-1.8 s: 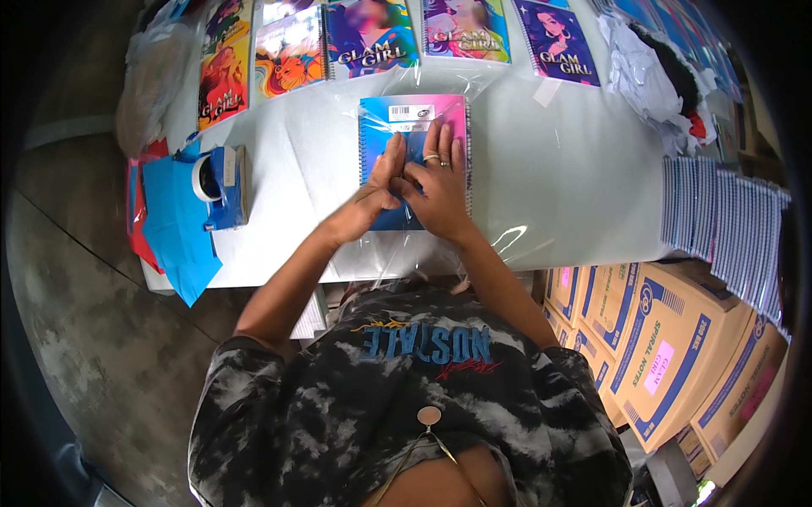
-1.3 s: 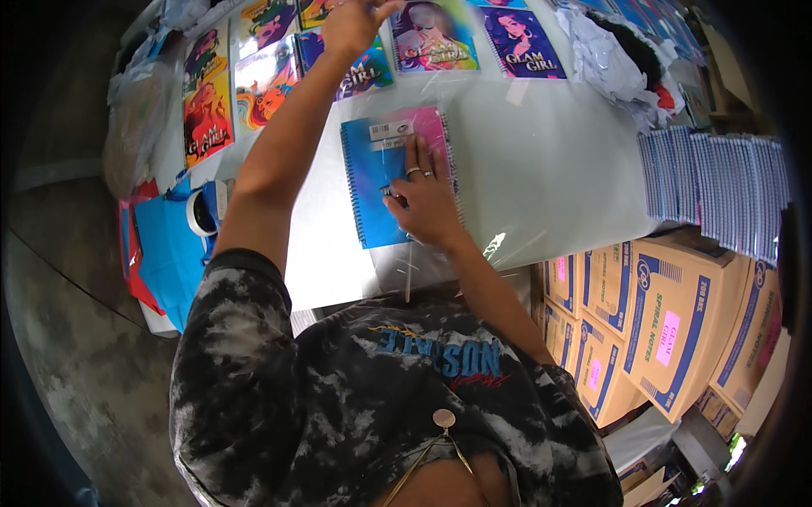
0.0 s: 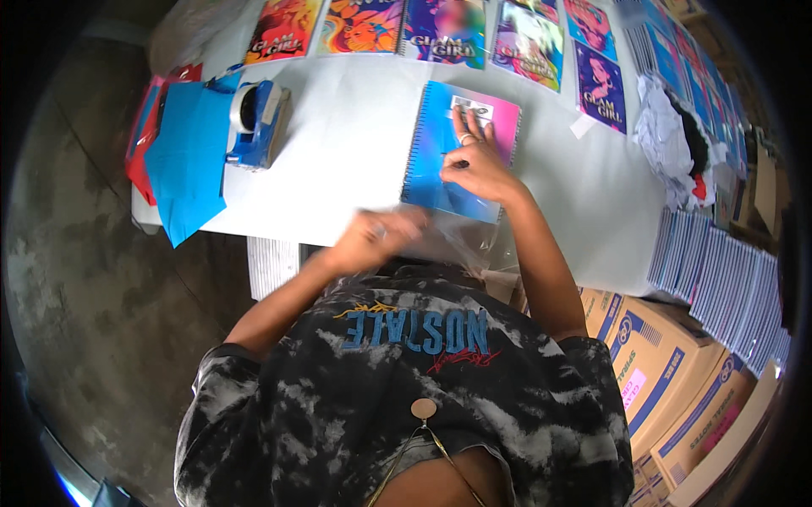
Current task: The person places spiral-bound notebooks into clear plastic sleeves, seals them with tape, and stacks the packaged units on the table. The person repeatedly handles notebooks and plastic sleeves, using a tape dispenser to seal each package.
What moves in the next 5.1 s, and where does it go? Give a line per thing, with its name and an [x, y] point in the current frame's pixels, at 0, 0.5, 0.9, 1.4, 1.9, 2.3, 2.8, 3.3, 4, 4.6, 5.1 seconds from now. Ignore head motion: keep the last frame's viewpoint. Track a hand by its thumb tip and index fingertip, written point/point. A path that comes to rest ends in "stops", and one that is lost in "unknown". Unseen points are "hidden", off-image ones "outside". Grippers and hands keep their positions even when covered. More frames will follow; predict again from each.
plastic-wrapped pack of blue and pink notebooks: [462, 152] [462, 152] [465, 153] [457, 148] [473, 128] [481, 132] [478, 129] [487, 130] [474, 126] [477, 129] [468, 124]
left hand: [391, 223]/[391, 218] [233, 143]/[248, 148] [218, 123]/[225, 126] [411, 111]/[385, 94] [412, 112]/[400, 73] [460, 147]/[465, 115] [463, 124]/[452, 83] [487, 90]/[490, 66] [232, 147]/[239, 152] [205, 149]/[215, 154] [450, 144]/[430, 171]
right hand: [445, 174]/[448, 176] [454, 167]/[469, 93] [453, 170]/[476, 91] [465, 136]/[528, 94] [514, 132]/[547, 108] [525, 116]/[547, 105] [472, 148]/[493, 111] [483, 143]/[482, 118] [484, 144]/[483, 148] [490, 143]/[487, 152] [479, 165]/[475, 122]

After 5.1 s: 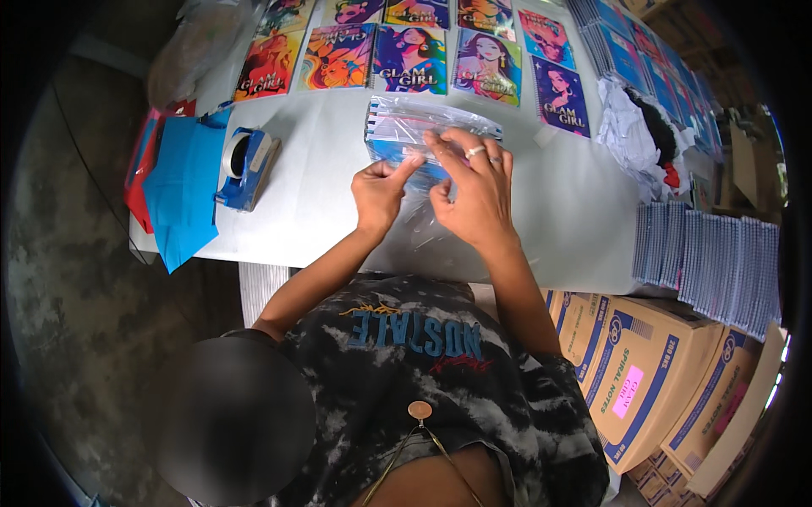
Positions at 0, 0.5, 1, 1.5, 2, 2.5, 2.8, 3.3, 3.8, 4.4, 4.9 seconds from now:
plastic-wrapped pack of blue and pink notebooks: [429, 142] [391, 120] [423, 139] [422, 134] [419, 131] [421, 129] [416, 125] [415, 138] [414, 135] [420, 133] [409, 137]
left hand: [417, 162]/[401, 189] [352, 170]/[374, 144] [387, 103]/[370, 112] [285, 120]/[303, 73] [407, 151]/[412, 128] [432, 94]/[408, 36] [407, 139]/[429, 127] [197, 171]/[192, 168] [240, 178]/[251, 192] [260, 151]/[284, 161] [391, 174]/[376, 199]
right hand: [440, 176]/[431, 137] [437, 158]/[478, 92] [432, 108]/[453, 111] [500, 158]/[525, 104] [454, 122]/[489, 102] [417, 158]/[409, 127] [430, 146]/[446, 121] [433, 162]/[432, 166] [440, 150]/[445, 161] [433, 157]/[435, 169] [426, 176]/[412, 133]

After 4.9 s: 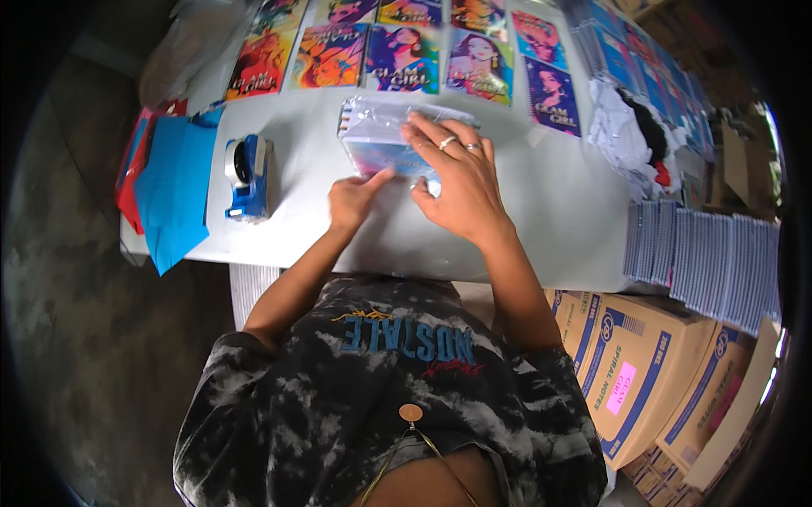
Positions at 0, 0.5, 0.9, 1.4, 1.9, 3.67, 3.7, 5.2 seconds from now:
plastic-wrapped pack of blue and pink notebooks: [403, 137] [441, 160] [765, 279] [776, 286] hidden hidden hidden hidden
blue-green and purple Glam Girl notebook: [402, 58] [402, 58] [402, 58] [402, 58] [402, 58] [374, 160] [378, 163] [358, 165]
pastel rainbow Glam Girl notebook: [480, 66] [480, 66] [480, 66] [480, 66] [480, 66] [480, 66] [480, 66] [578, 141]
dark purple Glam Girl notebook: [553, 98] [553, 98] [553, 98] [553, 98] [553, 98] [434, 189] [436, 188] [440, 211]
left hand: [384, 174]/[369, 199] [387, 190]/[386, 129] unknown
right hand: [422, 176]/[409, 133] [463, 199]/[504, 132] [746, 331]/[775, 344] [749, 334]/[766, 337] [459, 222]/[485, 192] [448, 202]/[450, 191] [455, 195]/[459, 182] [603, 178]/[605, 162]

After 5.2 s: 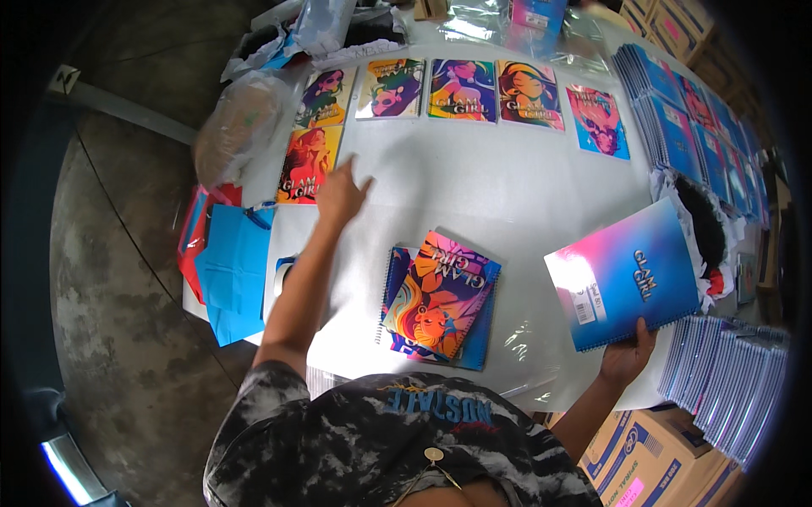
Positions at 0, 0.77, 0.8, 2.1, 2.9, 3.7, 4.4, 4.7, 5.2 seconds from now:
red-orange Glam Girl notebook: [308, 165] [335, 160] [334, 155] hidden hidden [458, 355] [458, 355] [458, 355] hidden
pastel rainbow Glam Girl notebook: [624, 274] [612, 256] [615, 260] [441, 300] [441, 300] hidden hidden hidden hidden
yellow-green sunglasses girl notebook: [325, 96] [325, 96] [325, 96] [328, 99] [378, 160] [433, 304] hidden hidden hidden
cream-green sunglasses girl notebook: [391, 89] [391, 89] [391, 89] [391, 89] [517, 178] [501, 254] [430, 318] [430, 318] hidden
purple rainbow Glam Girl notebook: [463, 90] [463, 90] [463, 90] [463, 90] [463, 90] [463, 90] [481, 178] [442, 152] [413, 342]
orange-haired Glam Girl notebook: [529, 94] [529, 94] [529, 94] [529, 94] [529, 94] [529, 94] [551, 166] [560, 166] [463, 277]
left hand: [377, 189]/[354, 165] [324, 151]/[309, 160] [326, 150]/[316, 159] [338, 104]/[292, 102] [362, 165]/[351, 172] [384, 299]/[373, 283] [467, 185]/[438, 173] [426, 142]/[421, 143] [375, 312]/[360, 298]
right hand: [641, 323]/[649, 298] [637, 316]/[647, 284] [639, 319]/[650, 288] [459, 111]/[470, 86] [528, 205]/[530, 187] [497, 308]/[490, 290] [525, 177]/[544, 166] [539, 186]/[555, 175] [506, 272]/[489, 259]

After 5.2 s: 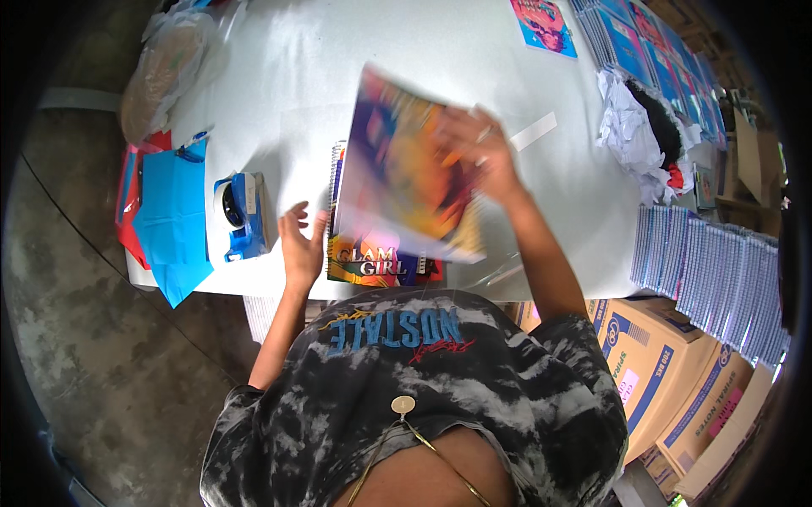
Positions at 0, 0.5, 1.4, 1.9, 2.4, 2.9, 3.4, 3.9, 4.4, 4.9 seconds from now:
orange-haired Glam Girl notebook: [414, 165] [383, 208] hidden hidden hidden hidden hidden hidden hidden hidden
pink and blue Glam Girl notebook: [543, 27] [543, 27] [392, 205] [374, 226] [412, 239] [414, 248] [412, 251] [417, 250] [416, 253] [417, 243]
left hand: [324, 213]/[306, 204] [392, 231]/[370, 194] [342, 199]/[331, 180] [353, 206]/[335, 181] [392, 272]/[351, 180] [384, 270]/[351, 182] [384, 269]/[355, 185] [388, 267]/[359, 184] [395, 263]/[361, 190] [400, 247]/[392, 216]
right hand: [460, 149]/[442, 134] [534, 61]/[543, 51] [435, 228]/[449, 183] [398, 216]/[411, 184] [428, 254]/[471, 185] [435, 259]/[485, 185] [441, 249]/[481, 205] [440, 258]/[488, 205] [427, 259]/[479, 193] [422, 245]/[436, 207]

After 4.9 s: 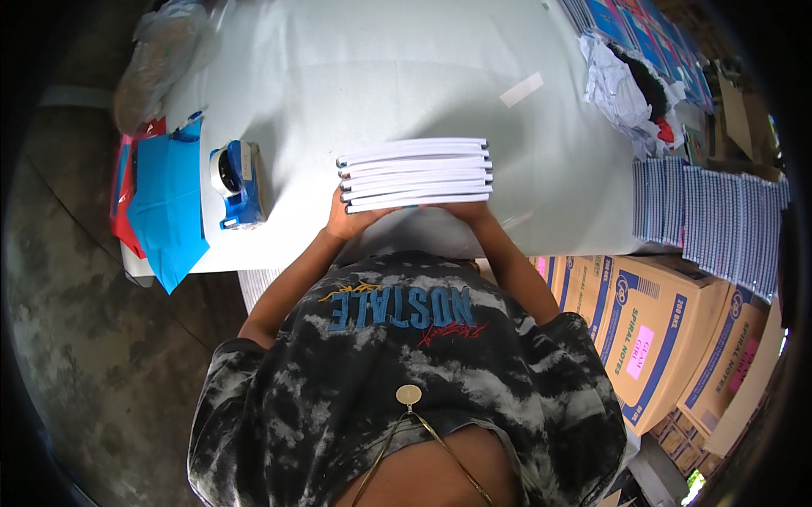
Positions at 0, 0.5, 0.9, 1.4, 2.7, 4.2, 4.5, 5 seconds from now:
pink and blue Glam Girl notebook: [416, 202] [406, 144] [404, 146] [404, 146] [402, 147] [404, 147] [405, 145] [413, 149]
clear plastic wrapping sheet: hidden [413, 212] [410, 168] [421, 150] [406, 135] [408, 151] [405, 151] [410, 162]
left hand: [399, 210]/[389, 181] [395, 163]/[370, 175] [319, 150]/[295, 151] [318, 162]/[308, 178] [385, 146]/[387, 106] [393, 253]/[422, 214] [431, 223]/[458, 198] [222, 204]/[222, 208]
right hand: [422, 204]/[433, 167] [423, 158]/[445, 182] [503, 164]/[523, 164] [509, 170]/[511, 172] [388, 164]/[393, 156] [399, 165]/[404, 168] [399, 163]/[403, 115] [411, 168]/[396, 138]

